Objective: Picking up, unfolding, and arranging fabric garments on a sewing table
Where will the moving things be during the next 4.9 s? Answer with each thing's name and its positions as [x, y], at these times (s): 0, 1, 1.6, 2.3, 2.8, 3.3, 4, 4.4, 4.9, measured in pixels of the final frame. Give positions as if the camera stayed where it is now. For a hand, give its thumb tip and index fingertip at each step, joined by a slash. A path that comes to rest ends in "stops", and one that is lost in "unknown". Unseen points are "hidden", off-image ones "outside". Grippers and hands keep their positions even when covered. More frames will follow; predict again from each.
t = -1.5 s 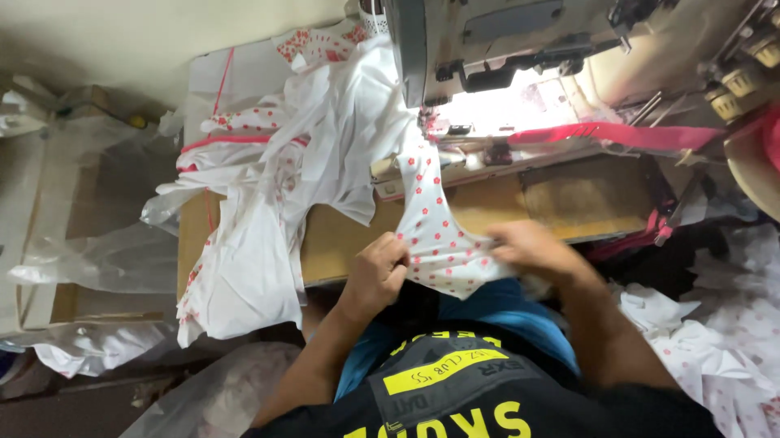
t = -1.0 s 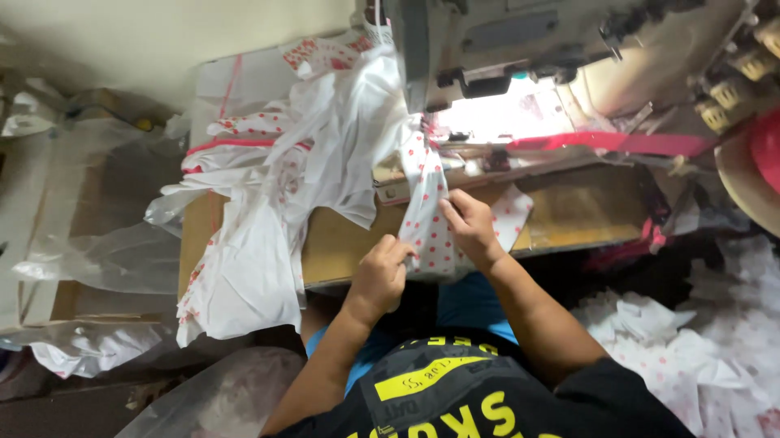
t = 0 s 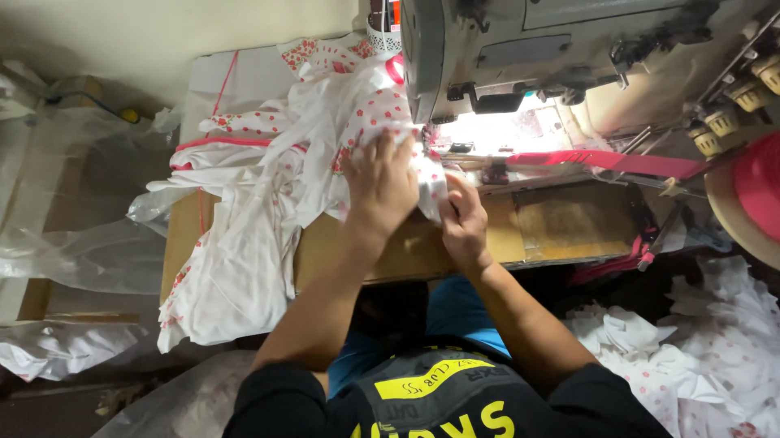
white underwear with pink flower print: [384, 128] [418, 254] [301, 244] [388, 250] [425, 225] [426, 208] [421, 199] [410, 210] [398, 188]
left hand: [409, 169]/[409, 143] [406, 235]/[408, 207] [338, 282]/[352, 260] [413, 194]/[425, 172] [429, 174]/[416, 136] [423, 196]/[423, 160] [405, 258]/[413, 253] [381, 257]/[380, 254] [372, 186]/[383, 183]
right hand: [442, 201]/[449, 174] [445, 269]/[430, 252] [330, 242]/[323, 224] [433, 237]/[437, 246] [480, 217]/[479, 221] [467, 249]/[462, 244] [433, 229]/[434, 222] [452, 231]/[448, 206] [456, 218]/[452, 195]

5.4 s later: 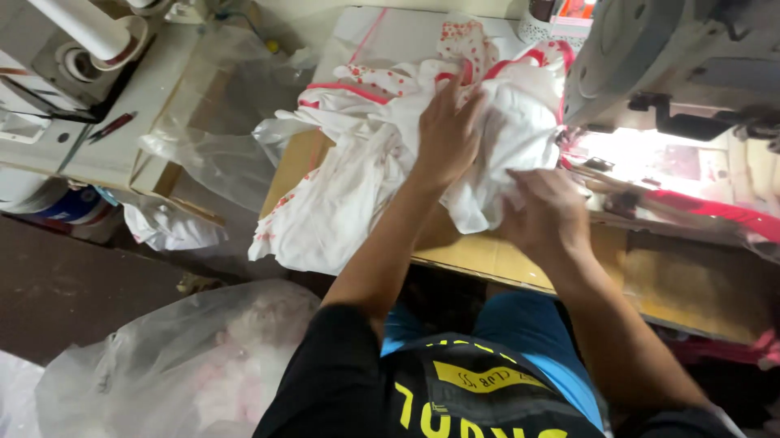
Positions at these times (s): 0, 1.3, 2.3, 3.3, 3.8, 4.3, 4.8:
white underwear with pink flower print: [512, 134] [535, 99] [535, 99] [535, 99] [535, 99] hidden hidden
white underwear with pink flower print: [327, 209] [416, 232] [465, 221] [458, 214] [478, 187] [523, 173] [526, 175]
left hand: [463, 122]/[479, 97] [428, 122]/[428, 110] [514, 155]/[536, 134] [544, 199]/[555, 168] [498, 216]/[506, 199] [511, 141]/[519, 117] [518, 238]/[528, 241]
right hand: [516, 185]/[517, 162] [468, 301]/[471, 295] [520, 243]/[521, 247] [551, 269]/[547, 273] [545, 253]/[539, 258] [554, 211]/[548, 208] [559, 278]/[547, 270]

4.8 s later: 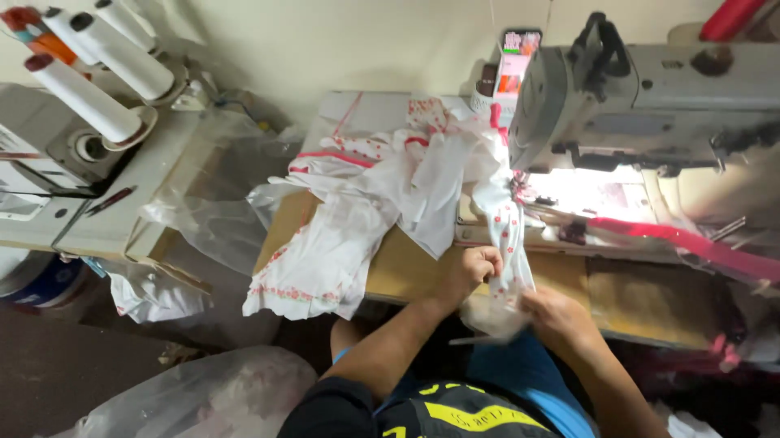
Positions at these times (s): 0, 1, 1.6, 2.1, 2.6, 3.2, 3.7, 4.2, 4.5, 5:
white underwear with pink flower print: [494, 219] [509, 263] [480, 226] [485, 165] [480, 147] [502, 276] [393, 235] [411, 217] [446, 232] [466, 251]
left hand: [494, 274]/[504, 276] [465, 316]/[482, 323] [469, 184]/[462, 192] [504, 201]/[504, 195] [465, 155]/[479, 139] [475, 264]/[482, 238] [423, 293]/[432, 282] [379, 216]/[375, 222] [487, 199]/[508, 198] [511, 225]/[512, 196]
right hand: [536, 308]/[525, 302] [544, 241]/[541, 242] [522, 264]/[518, 274] [523, 252]/[530, 235] [521, 237]/[521, 214] [527, 305]/[524, 300] [432, 240]/[417, 212] [424, 298]/[434, 273] [463, 279]/[459, 269] [526, 290]/[519, 282]

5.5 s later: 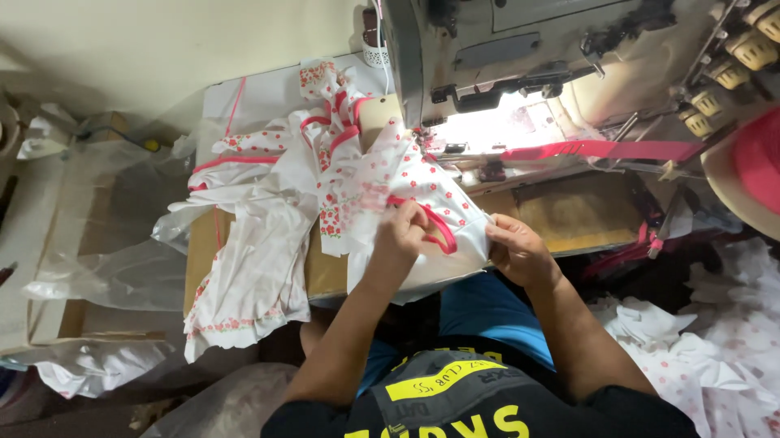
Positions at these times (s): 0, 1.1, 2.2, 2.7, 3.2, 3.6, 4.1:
white underwear with pink flower print: [408, 207] [408, 205] [346, 128] [331, 128] stops
white underwear with pink flower print: [253, 277] [253, 277] [236, 286] [254, 246] [238, 270] [272, 265] [296, 252]
left hand: [414, 224]/[419, 228] [396, 260]/[408, 250] [268, 244]/[262, 235] [244, 251]/[233, 245] [154, 265]/[145, 251] [337, 298]/[347, 254] [292, 243]/[302, 233]
right hand: [485, 227]/[484, 233] [454, 234]/[451, 211] [338, 178]/[341, 156] [297, 235]/[270, 204] [299, 236]/[290, 211] [337, 223]/[330, 214] [341, 224]/[329, 213]

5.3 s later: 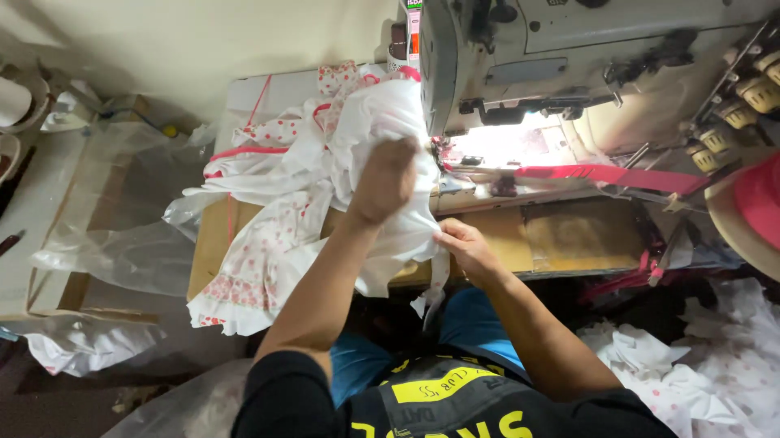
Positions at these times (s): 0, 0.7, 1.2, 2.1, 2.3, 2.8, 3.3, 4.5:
white underwear with pink flower print: [396, 225] [401, 234] [404, 196] [428, 191] [446, 209] [448, 245] [440, 229] [404, 135]
left hand: [406, 154]/[415, 146] [434, 193]/[432, 177] [372, 234]/[378, 220] [423, 273]/[434, 271] [412, 263]/[419, 263] [415, 274]/[426, 274] [398, 267]/[419, 259] [413, 144]/[421, 131]
right hand: [432, 234]/[433, 242] [460, 227]/[460, 235] [452, 243]/[461, 245] [464, 247]/[460, 229] [493, 280]/[482, 264] [507, 276]/[515, 264] [454, 211]/[452, 219] [456, 202]/[453, 179]

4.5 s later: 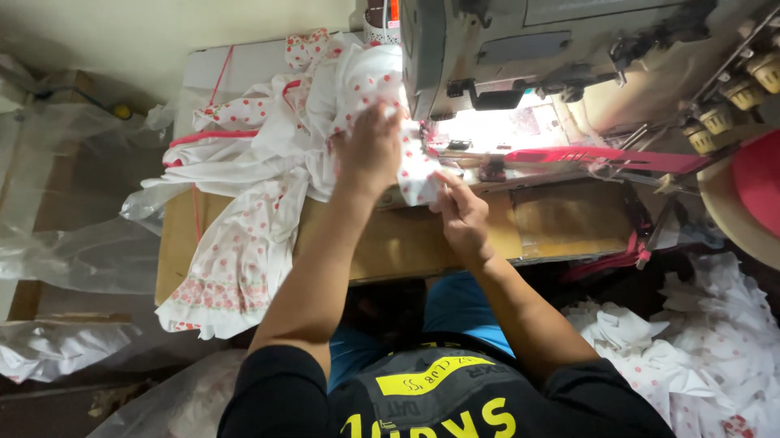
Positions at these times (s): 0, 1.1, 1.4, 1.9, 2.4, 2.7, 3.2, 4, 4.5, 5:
white underwear with pink flower print: [384, 122] [444, 239] [364, 233] [335, 219] [378, 211] [377, 211] [399, 234] [406, 225] [411, 222] [403, 188]
left hand: [394, 131]/[402, 115] [372, 260]/[368, 244] [369, 272]/[365, 271] [334, 268]/[337, 266] [399, 200]/[419, 175] [416, 194]/[427, 175] [433, 206]/[429, 172] [423, 189]/[421, 157] [403, 170]/[395, 144] [421, 203]/[410, 173]
right hand: [442, 194]/[439, 170] [530, 260]/[527, 260] [397, 272]/[378, 255] [368, 284]/[365, 252] [415, 218]/[416, 196] [414, 218]/[434, 163] [473, 243]/[470, 251] [475, 225]/[473, 227] [455, 248]/[454, 254] [438, 216]/[438, 210]

